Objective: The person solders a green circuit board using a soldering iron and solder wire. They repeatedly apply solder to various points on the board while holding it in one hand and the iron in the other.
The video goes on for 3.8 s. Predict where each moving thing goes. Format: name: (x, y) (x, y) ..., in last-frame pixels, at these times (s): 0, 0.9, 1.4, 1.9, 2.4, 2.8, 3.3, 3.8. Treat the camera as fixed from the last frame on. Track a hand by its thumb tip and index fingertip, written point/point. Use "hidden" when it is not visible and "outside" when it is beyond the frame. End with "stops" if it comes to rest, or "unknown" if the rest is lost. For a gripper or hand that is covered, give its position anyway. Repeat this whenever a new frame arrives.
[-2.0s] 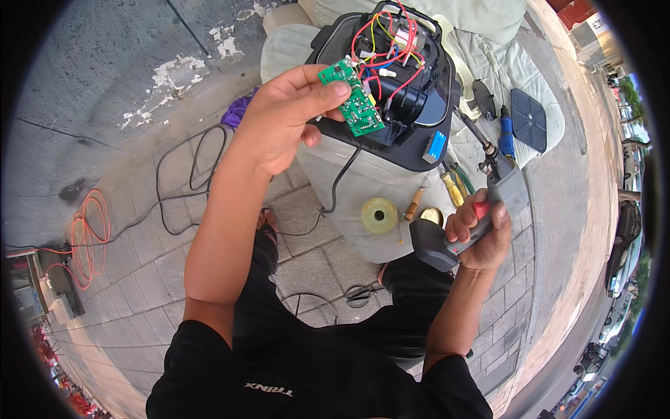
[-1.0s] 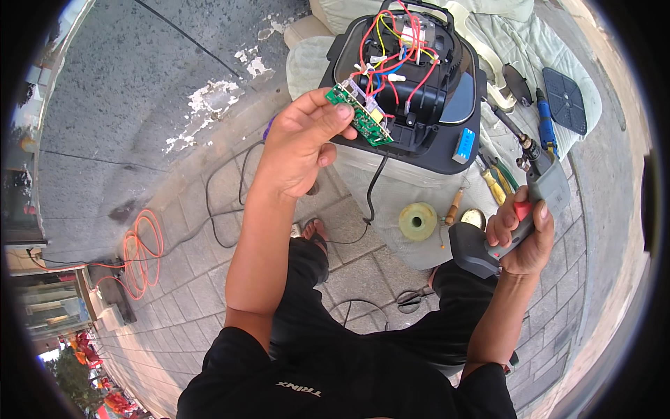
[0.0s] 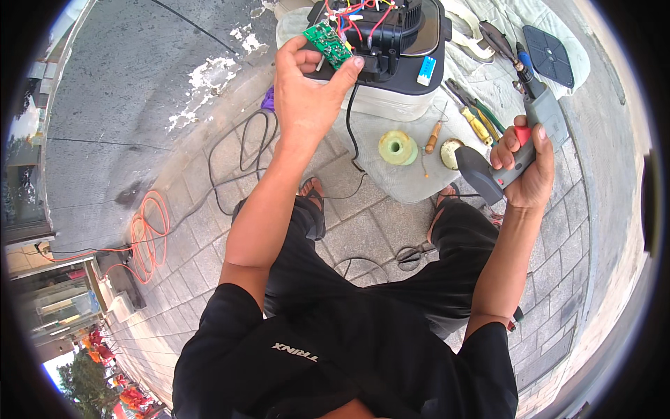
green circuit board: (329, 46) (369, 31) (378, 37) (372, 50) (355, 34) (341, 21) (343, 31) (335, 29)
grey cordless soldering gun: (541, 124) (536, 117) (532, 112) (534, 111) (533, 111) (530, 112) (526, 108) (526, 108)
left hand: (361, 65)/(302, 42) (359, 52)/(366, 9) (362, 52)/(378, 16) (365, 67)/(367, 27) (334, 46)/(331, 43) (323, 27)/(322, 25) (318, 33)/(326, 27) (308, 34)/(318, 28)
right hand: (545, 128)/(516, 119) (541, 121)/(512, 110) (537, 115)/(507, 107) (537, 115)/(509, 107) (537, 116)/(508, 109) (534, 117)/(505, 110) stops

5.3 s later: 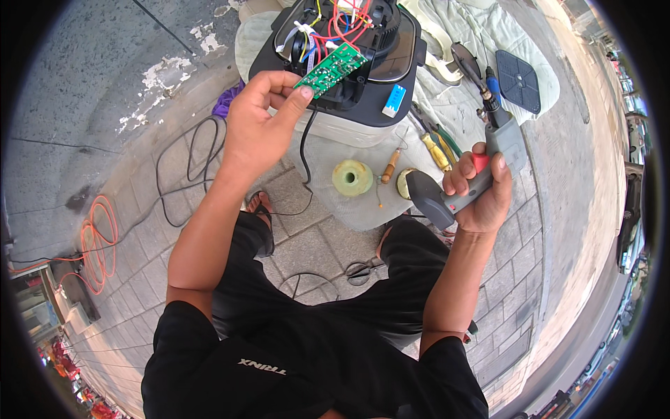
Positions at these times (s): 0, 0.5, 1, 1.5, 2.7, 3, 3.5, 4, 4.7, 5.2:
green circuit board: (331, 71) (315, 48) (332, 47) (336, 65) (360, 52) (326, 45) (333, 67) (329, 74) (329, 71) (323, 70)
grey cordless soldering gun: (500, 150) (498, 151) (495, 148) (496, 147) (519, 152) (518, 153) (513, 147) stops
left hand: (310, 94)/(299, 83) (276, 61)/(280, 60) (304, 67)/(306, 61) (337, 93)/(341, 96) (364, 55)/(392, 37) (341, 61)/(338, 28) (334, 83)/(338, 49) (324, 93)/(332, 59) (320, 91)/(326, 53) (314, 90)/(316, 47)
right hand: (506, 159)/(477, 148) (501, 158)/(474, 147) (499, 156)/(469, 146) (500, 154)/(470, 144) (521, 156)/(493, 141) (519, 156)/(493, 141) (515, 152)/(487, 138) (511, 150)/(483, 137) stops

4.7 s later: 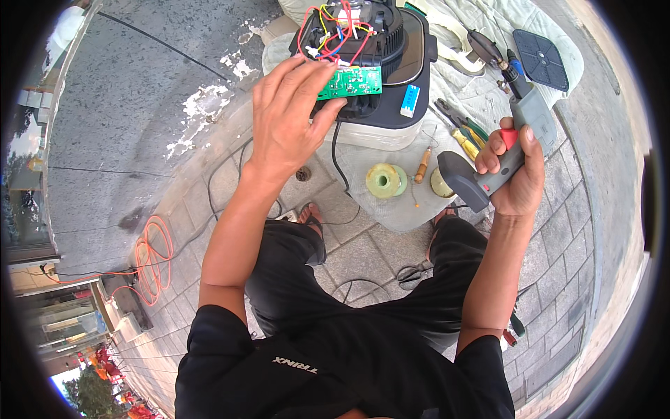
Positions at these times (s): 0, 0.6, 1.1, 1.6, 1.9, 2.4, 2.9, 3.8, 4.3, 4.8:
grey cordless soldering gun: (530, 124) (529, 125) (531, 129) (532, 129) (533, 127) (533, 126) (535, 129) (544, 143) (548, 144) (550, 151)
light green solder wire spool: (385, 181) (385, 181) (385, 181) (385, 181) (385, 181) (385, 181) (385, 181) (385, 181) (393, 182) (327, 207)
left hand: (337, 102)/(332, 67) (332, 102)/(322, 64) (330, 102)/(319, 65) (330, 101)/(320, 63) (332, 103)/(318, 64) (332, 101)/(317, 63) (330, 99)/(313, 62) (379, 215)/(362, 191) (382, 189)/(379, 172) (338, 213)/(349, 193)
right hand: (532, 129)/(503, 121) (531, 130)/(501, 122) (532, 131)/(502, 123) (533, 130)/(504, 121) (534, 131)/(504, 123) (535, 131)/(504, 122) (537, 132)/(507, 124) (557, 137)/(532, 127) (548, 147)/(521, 137) (546, 158)/(519, 145)

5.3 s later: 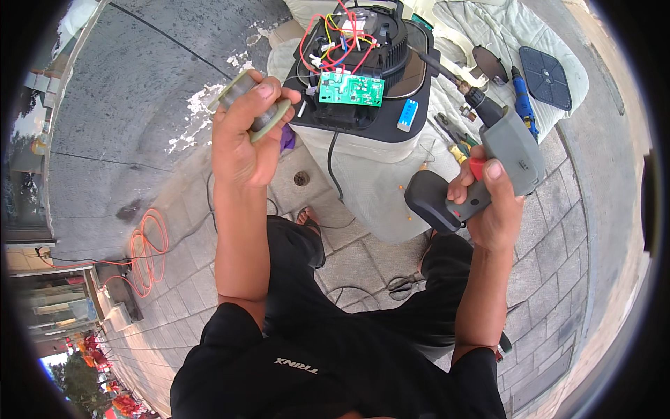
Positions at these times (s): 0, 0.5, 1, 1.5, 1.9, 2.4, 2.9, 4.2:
grey cordless soldering gun: (506, 157) (471, 146) (469, 158) (468, 160) (456, 158) (467, 155) (463, 157) (451, 158)
light green solder wire spool: (249, 106) (267, 114) (271, 133) (276, 129) (271, 130) (266, 138) (276, 135) (275, 135)
left hand: (265, 91)/(263, 78) (293, 100)/(274, 82) (295, 113)/(267, 96) (305, 109)/(274, 101) (297, 113)/(269, 99) (294, 120)/(259, 104) (303, 116)/(272, 102) (301, 117)/(271, 101)
right hand: (491, 164)/(473, 153) (452, 163)/(442, 147) (443, 176)/(438, 162) (441, 178)/(437, 165) (425, 176)/(427, 162) (441, 172)/(435, 157) (436, 173)/(433, 158) (424, 172)/(424, 163)

